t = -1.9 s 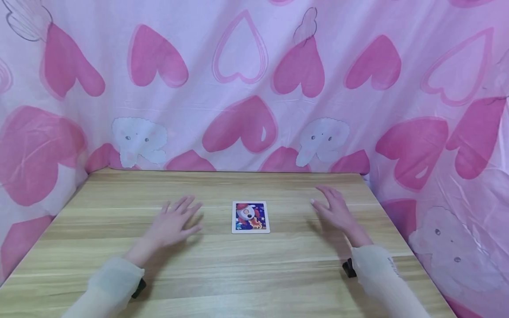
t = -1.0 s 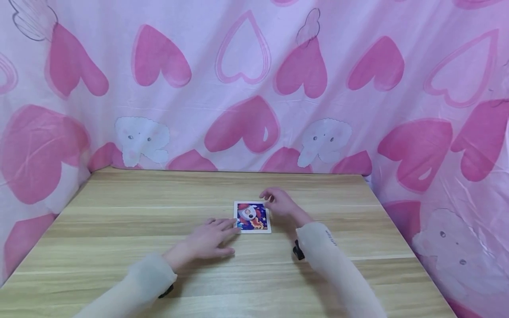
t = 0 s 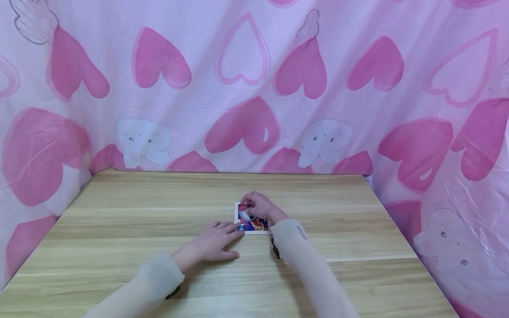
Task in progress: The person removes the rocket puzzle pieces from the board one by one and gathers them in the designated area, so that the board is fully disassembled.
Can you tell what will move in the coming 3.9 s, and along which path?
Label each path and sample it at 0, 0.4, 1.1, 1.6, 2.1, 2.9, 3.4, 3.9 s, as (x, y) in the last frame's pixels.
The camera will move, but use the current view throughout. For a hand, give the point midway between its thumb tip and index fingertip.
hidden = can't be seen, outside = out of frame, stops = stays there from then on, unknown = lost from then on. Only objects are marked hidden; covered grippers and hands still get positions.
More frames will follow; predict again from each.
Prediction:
red and pink corner puzzle piece: (243, 208) (243, 208) (243, 207) (243, 206) (244, 206) (244, 205) (257, 201) (274, 203)
right hand: (245, 209) (242, 210) (242, 211) (242, 210) (242, 209) (242, 207) (257, 201) (274, 201)

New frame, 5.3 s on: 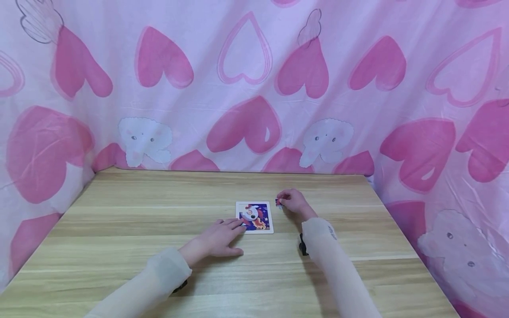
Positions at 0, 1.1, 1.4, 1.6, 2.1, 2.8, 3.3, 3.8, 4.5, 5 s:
white and navy edge puzzle piece: (254, 208) (254, 208) (253, 207) (253, 207) (253, 207) (252, 207) (259, 205) (278, 202) (296, 204) (296, 204)
right hand: (280, 200) (251, 210) (251, 210) (251, 211) (251, 210) (252, 207) (262, 201) (283, 200) (301, 200) (301, 200)

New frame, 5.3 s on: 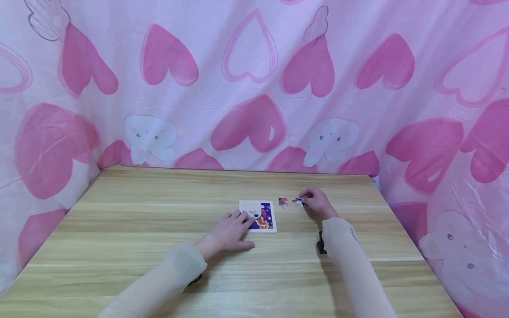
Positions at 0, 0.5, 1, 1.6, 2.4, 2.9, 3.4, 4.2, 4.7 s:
dark blue corner puzzle piece: (266, 207) (266, 207) (266, 207) (266, 207) (266, 206) (265, 205) (266, 206) (268, 203) (287, 199)
right hand: (304, 199) (289, 204) (274, 208) (266, 208) (266, 208) (265, 207) (265, 208) (270, 203) (289, 198)

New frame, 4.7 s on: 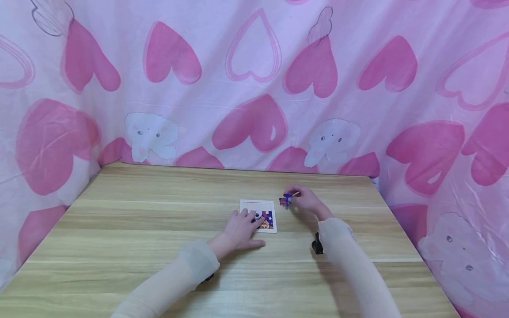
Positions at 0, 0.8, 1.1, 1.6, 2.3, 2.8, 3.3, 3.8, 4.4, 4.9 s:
dark blue corner puzzle piece: (288, 199) (315, 201) stops
left hand: (265, 233) (266, 233) (266, 233) (266, 233) (265, 231) (260, 231) (259, 232) (256, 234) (252, 239) (252, 239)
right hand: (290, 198) (319, 200) (319, 200) (319, 201) (314, 198) (291, 201) (263, 206) (256, 209) (252, 215) (253, 214)

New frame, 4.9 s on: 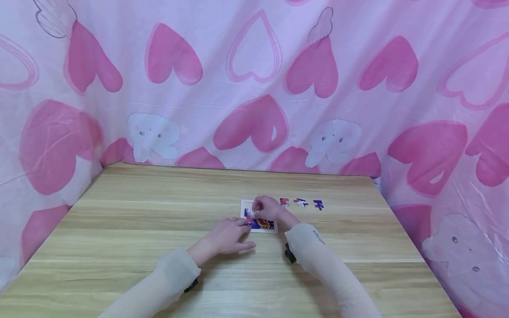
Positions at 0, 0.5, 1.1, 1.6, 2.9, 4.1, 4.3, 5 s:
blue and pale pink edge puzzle piece: (249, 213) (250, 212) (257, 205) (276, 206) (288, 218) hidden hidden (287, 220)
right hand: (254, 214) (255, 211) (265, 204) (283, 205) (291, 215) (261, 214) (261, 214) (263, 209)

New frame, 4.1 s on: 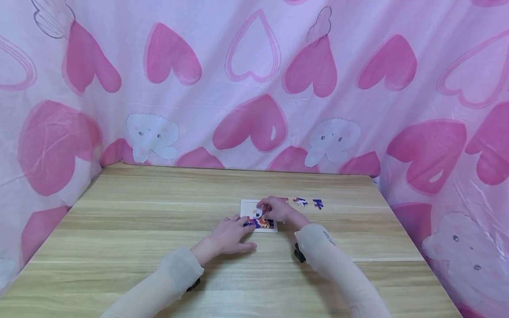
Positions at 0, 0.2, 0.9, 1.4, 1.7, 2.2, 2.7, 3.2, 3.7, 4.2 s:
white rocket window puzzle piece: (258, 214) (258, 214) (259, 212) (260, 211) (268, 211) (296, 218) (305, 217) (306, 219) (306, 221) hidden
right hand: (261, 213) (260, 213) (262, 209) (264, 208) (272, 208) (300, 212) (308, 213) (309, 212) (302, 211) (275, 216)

